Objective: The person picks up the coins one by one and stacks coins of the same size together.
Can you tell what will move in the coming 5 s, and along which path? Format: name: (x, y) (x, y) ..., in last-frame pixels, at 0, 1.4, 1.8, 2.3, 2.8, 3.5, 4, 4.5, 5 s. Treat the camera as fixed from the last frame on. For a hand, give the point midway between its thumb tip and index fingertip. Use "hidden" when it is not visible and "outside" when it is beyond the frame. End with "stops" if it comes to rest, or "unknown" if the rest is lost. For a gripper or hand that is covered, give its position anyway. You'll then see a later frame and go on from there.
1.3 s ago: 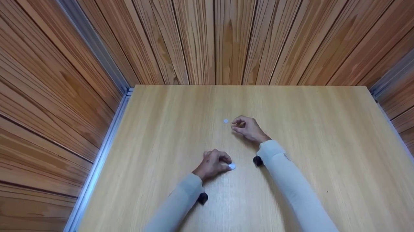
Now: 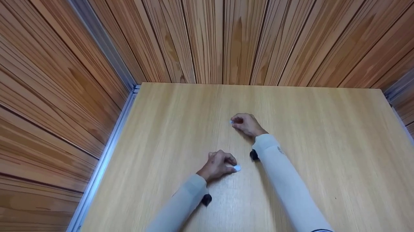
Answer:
small silver coin: (231, 122) (237, 134) (243, 137) (247, 142) (252, 150) (249, 166) (249, 169) (251, 170) (252, 170)
right hand: (235, 123) (240, 134) (246, 137) (252, 143) (255, 151) (251, 167) (251, 170) (254, 172) (255, 172)

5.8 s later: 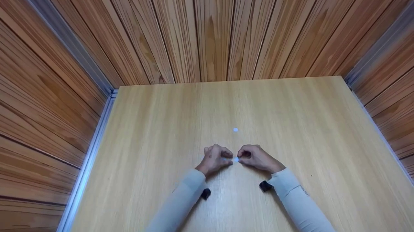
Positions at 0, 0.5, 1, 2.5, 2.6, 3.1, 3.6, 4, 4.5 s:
right hand: (241, 160) (242, 158) (243, 153) (238, 130) (238, 130) (238, 130) stops

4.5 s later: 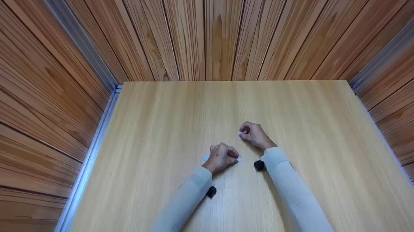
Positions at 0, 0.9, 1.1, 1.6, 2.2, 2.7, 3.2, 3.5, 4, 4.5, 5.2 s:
small silver coin: (240, 133) (242, 136) (243, 138) (244, 142) (245, 147) (245, 152) (242, 156) (242, 157) stops
right hand: (243, 133) (245, 137) (246, 138) (248, 143) (249, 148) (248, 153) (246, 157) (246, 158) stops

